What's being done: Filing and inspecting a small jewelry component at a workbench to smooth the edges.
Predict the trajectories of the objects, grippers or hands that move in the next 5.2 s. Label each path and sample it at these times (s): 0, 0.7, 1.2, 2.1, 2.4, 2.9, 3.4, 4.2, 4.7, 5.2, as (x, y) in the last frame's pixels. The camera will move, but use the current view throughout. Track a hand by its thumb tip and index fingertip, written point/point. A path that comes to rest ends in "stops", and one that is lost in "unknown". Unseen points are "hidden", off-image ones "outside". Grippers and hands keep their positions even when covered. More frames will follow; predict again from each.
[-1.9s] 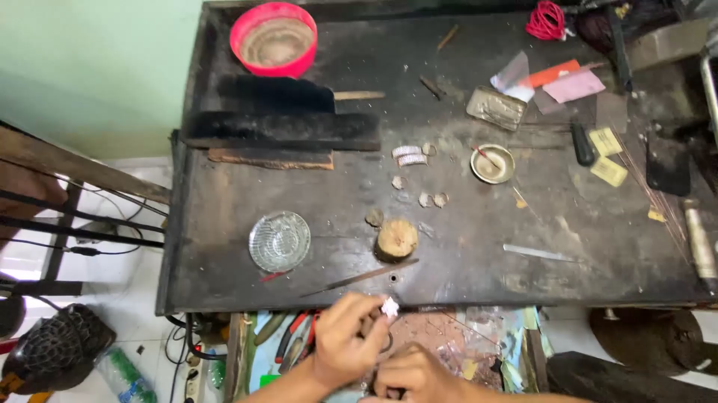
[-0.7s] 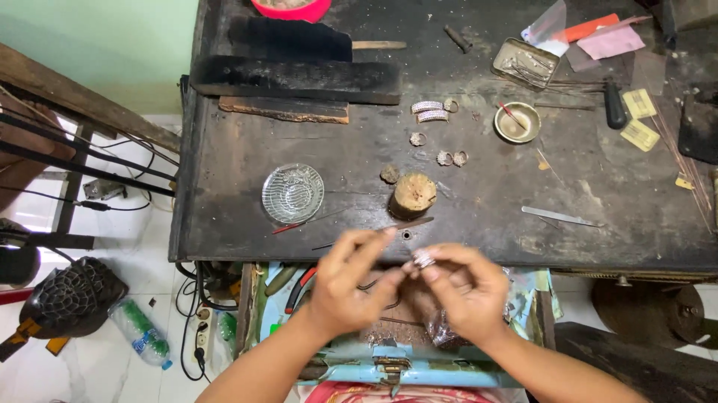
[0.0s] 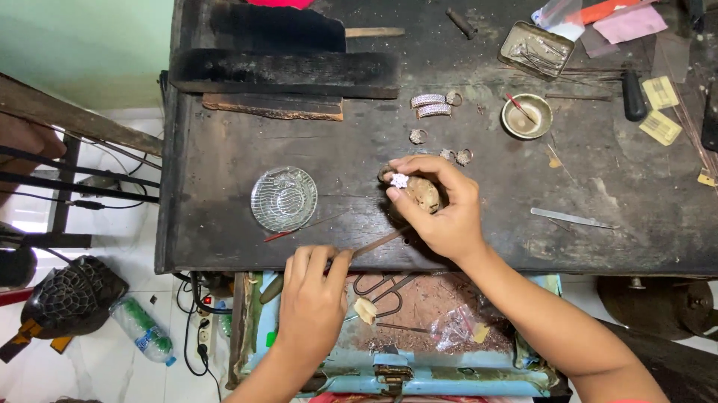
star-shaped jeweled ring: (399, 180) (392, 195) (395, 196) (393, 201) stops
flat metal hand file: (365, 249) (366, 243) (379, 217) (389, 197) (381, 219) (379, 212) (376, 207) (388, 188) (389, 190) (384, 200)
left hand: (326, 278)/(347, 250) (348, 297)/(348, 272) (367, 265)/(366, 242) (374, 242)/(377, 219) (370, 268)/(368, 244) (366, 267)/(366, 242) (366, 258)/(365, 234) (377, 233)/(382, 210) (377, 236)/(380, 212) (373, 245)/(375, 223)
right hand: (390, 189)/(401, 172) (399, 199)/(393, 187) (397, 200)/(394, 193) (396, 204)/(395, 200) stops

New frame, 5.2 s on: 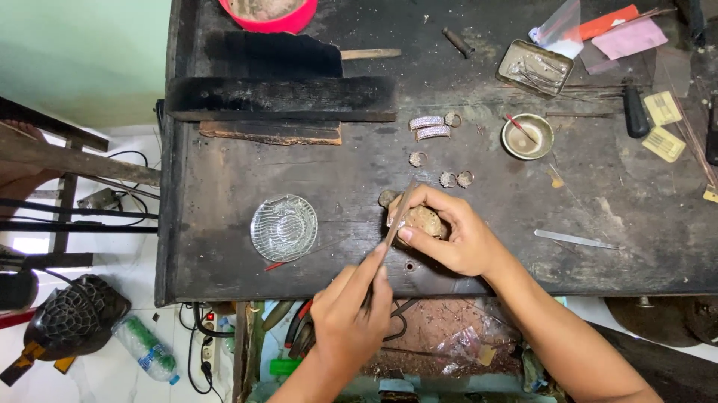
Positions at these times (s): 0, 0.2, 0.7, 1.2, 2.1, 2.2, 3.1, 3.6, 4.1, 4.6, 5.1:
flat metal hand file: (392, 233) (392, 214) (390, 235) (391, 236) (385, 248) (391, 237) (386, 246) stops
left hand: (379, 269)/(381, 247) (379, 254)/(379, 232) (379, 270)/(378, 249) (380, 269)/(379, 248) (377, 283)/(374, 262) (378, 271)/(379, 251) (376, 282)/(374, 261) stops

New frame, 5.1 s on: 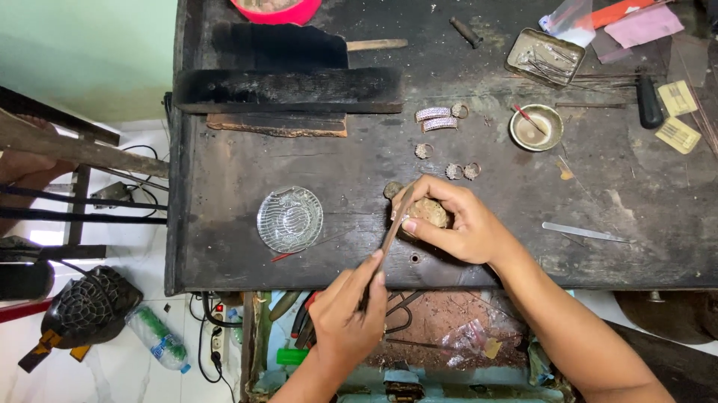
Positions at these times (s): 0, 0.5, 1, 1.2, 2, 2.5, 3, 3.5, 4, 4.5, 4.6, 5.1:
star-shaped jeweled ring: (401, 217) (400, 219) (397, 216) (414, 222) (452, 246) (400, 201) (401, 209) stops
flat metal hand file: (388, 240) (388, 240) (378, 197) (398, 186) (457, 183) (369, 243) (387, 247) (390, 236) (386, 231) (398, 200) (389, 221) (397, 203)
left hand: (379, 274)/(376, 253) (377, 274)/(376, 253) (371, 231)/(370, 205) (386, 240)/(395, 221) (431, 262)/(436, 239) (363, 281)/(358, 257) (378, 294)/(377, 267) (380, 279)/(382, 250) (376, 270)/(377, 244) (385, 241)/(388, 217) (377, 260)/(376, 233) (385, 239)/(388, 215)
right hand: (405, 222)/(403, 215) (403, 223)/(404, 215) (404, 222)/(400, 209) (413, 234)/(412, 207) (446, 262)/(462, 234) (402, 209)/(396, 191) (408, 212)/(405, 201) (405, 216)/(402, 206) stops

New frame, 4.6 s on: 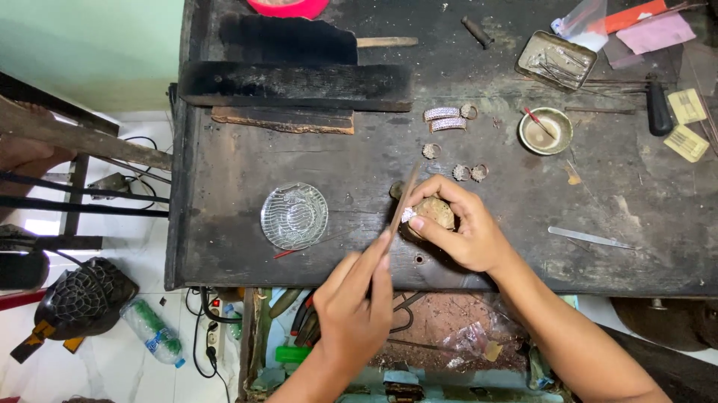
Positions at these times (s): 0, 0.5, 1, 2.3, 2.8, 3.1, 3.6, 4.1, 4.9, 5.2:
star-shaped jeweled ring: (408, 214) (408, 214) (406, 214) (407, 216) (406, 216) (407, 216) (407, 215) (406, 216) (442, 225) (467, 252)
flat metal hand file: (396, 221) (406, 202) (411, 202) (397, 219) (401, 204) (405, 212) (402, 223) (402, 223) (417, 311) (424, 350)
left hand: (383, 259)/(384, 232) (392, 239)/(396, 214) (395, 240)/(400, 216) (384, 256)/(385, 232) (388, 245)/(388, 220) (392, 250)/(392, 226) (388, 260)/(392, 236) (389, 260)/(391, 234) (401, 355)/(403, 349) (423, 315)/(413, 285)
right hand: (412, 218)/(408, 206) (410, 218)/(410, 210) (411, 217)/(413, 209) (410, 218)/(409, 208) (410, 217)/(408, 208) (409, 218)/(411, 212) (411, 219)/(412, 211) (409, 217)/(411, 212) (446, 236)/(443, 213) (467, 268)/(470, 239)

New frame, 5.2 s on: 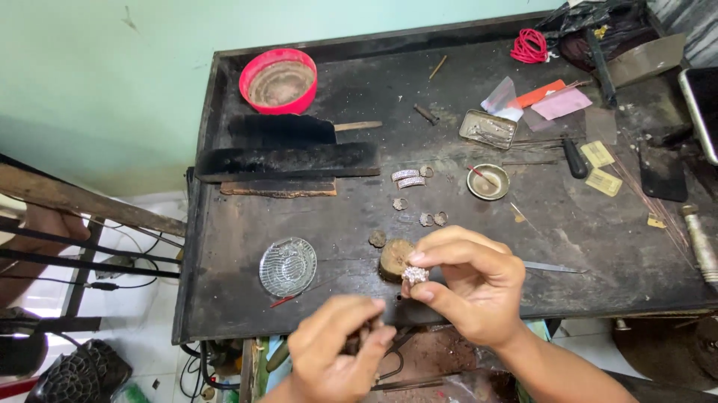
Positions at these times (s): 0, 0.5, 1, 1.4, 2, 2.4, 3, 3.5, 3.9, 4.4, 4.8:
star-shaped jeweled ring: (415, 274) (401, 276) (405, 292) (407, 290) (403, 283) (401, 282) (399, 282) (400, 281) (401, 281) (369, 243) (358, 217)
left hand: (388, 329)/(380, 306) (393, 295)/(394, 285) (408, 314)/(380, 293) (410, 313)/(386, 291) (401, 308)/(389, 292) (401, 306)/(390, 293) (399, 304)/(388, 292) (399, 303)/(390, 291) (384, 286)/(385, 277) (354, 250)/(359, 246) (349, 227)/(352, 224)
right hand: (416, 286)/(417, 264) (411, 284)/(411, 266) (424, 294)/(408, 280) (423, 294)/(414, 274) (418, 290)/(409, 266) (415, 284)/(405, 271) (414, 283)/(401, 270) (413, 284)/(400, 264) (406, 293)/(411, 273) (496, 203)/(500, 193) (434, 192)/(433, 181)

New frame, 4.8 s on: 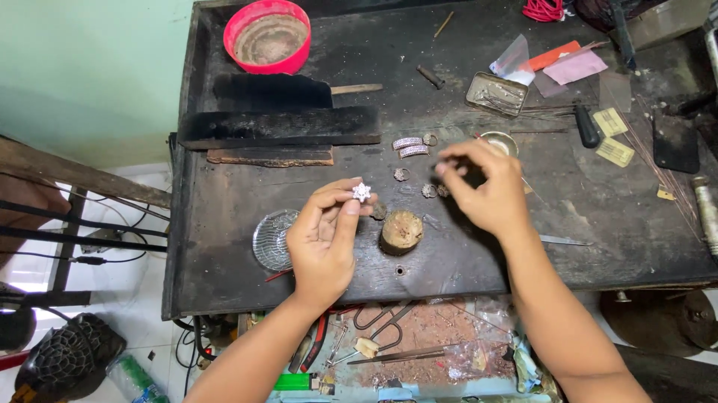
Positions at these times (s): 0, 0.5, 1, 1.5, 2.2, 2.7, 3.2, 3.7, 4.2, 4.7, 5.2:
star-shaped jeweled ring: (361, 193) (369, 198) (405, 239) (435, 199) (459, 189) (457, 190) (455, 191) (445, 176) hidden hidden hidden
left hand: (352, 204)/(355, 200) (367, 207)/(371, 198) (397, 242)/(402, 238) (388, 225)/(390, 210) (408, 239)/(410, 224) (393, 225)/(399, 205) (370, 202)/(373, 187) (375, 204)/(377, 189) (335, 190)/(340, 172) (409, 286)/(416, 274) (352, 365)/(355, 373)
right hand: (441, 166)/(440, 154) (406, 200)/(405, 173) (405, 246)/(401, 224) (428, 206)/(435, 191) (462, 195)/(458, 180) (409, 189)/(394, 166) (460, 202)/(454, 179) (450, 182)/(444, 169) (409, 192)/(398, 170) (408, 185)/(409, 166) (409, 193)/(410, 174)

